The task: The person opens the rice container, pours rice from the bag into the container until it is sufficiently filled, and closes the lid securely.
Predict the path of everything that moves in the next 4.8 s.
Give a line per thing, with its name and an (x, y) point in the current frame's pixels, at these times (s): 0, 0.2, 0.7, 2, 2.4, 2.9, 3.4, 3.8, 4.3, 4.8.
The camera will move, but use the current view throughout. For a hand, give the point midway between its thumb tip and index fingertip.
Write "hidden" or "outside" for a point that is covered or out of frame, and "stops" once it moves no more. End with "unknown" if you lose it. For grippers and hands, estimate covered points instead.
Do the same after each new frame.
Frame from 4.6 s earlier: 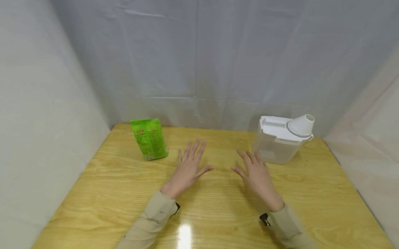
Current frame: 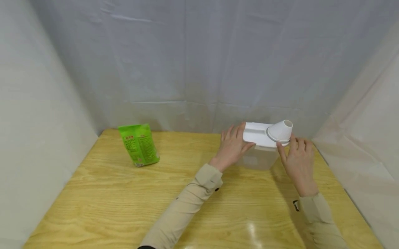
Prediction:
clear plastic rice container with white spouted lid: (262, 145) (261, 145) (258, 146) (250, 148) (247, 149) (245, 150) (241, 151) (239, 152) (235, 152) (232, 153)
left hand: (242, 133) (241, 133) (239, 134) (231, 137) unknown
right hand: (277, 140) (276, 141) (274, 141) (266, 143) (263, 143) (261, 143) (258, 145) (255, 146) (251, 147) (248, 147)

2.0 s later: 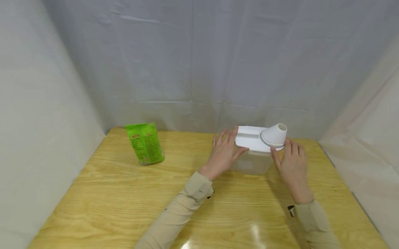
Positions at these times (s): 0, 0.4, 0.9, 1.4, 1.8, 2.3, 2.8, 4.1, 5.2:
clear plastic rice container with white spouted lid: (254, 149) (252, 149) (250, 150) (246, 151) (244, 152) (240, 152) (237, 153) (228, 154) (221, 156)
right hand: (271, 144) (268, 144) (266, 144) (263, 146) (260, 147) (256, 147) (252, 148) (244, 149) (236, 151)

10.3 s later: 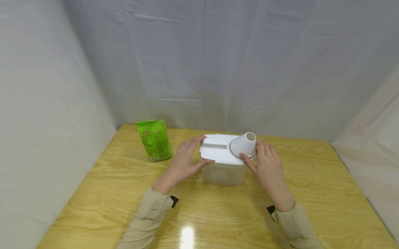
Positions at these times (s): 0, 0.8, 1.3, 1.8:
left hand: (202, 148) (203, 148) (200, 145) (193, 140)

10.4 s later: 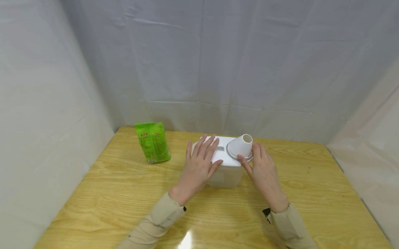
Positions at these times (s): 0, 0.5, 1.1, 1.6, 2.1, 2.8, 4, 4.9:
right hand: (239, 150) (238, 149) (239, 149) (244, 148) (248, 145) (247, 151) (245, 150) (245, 148)

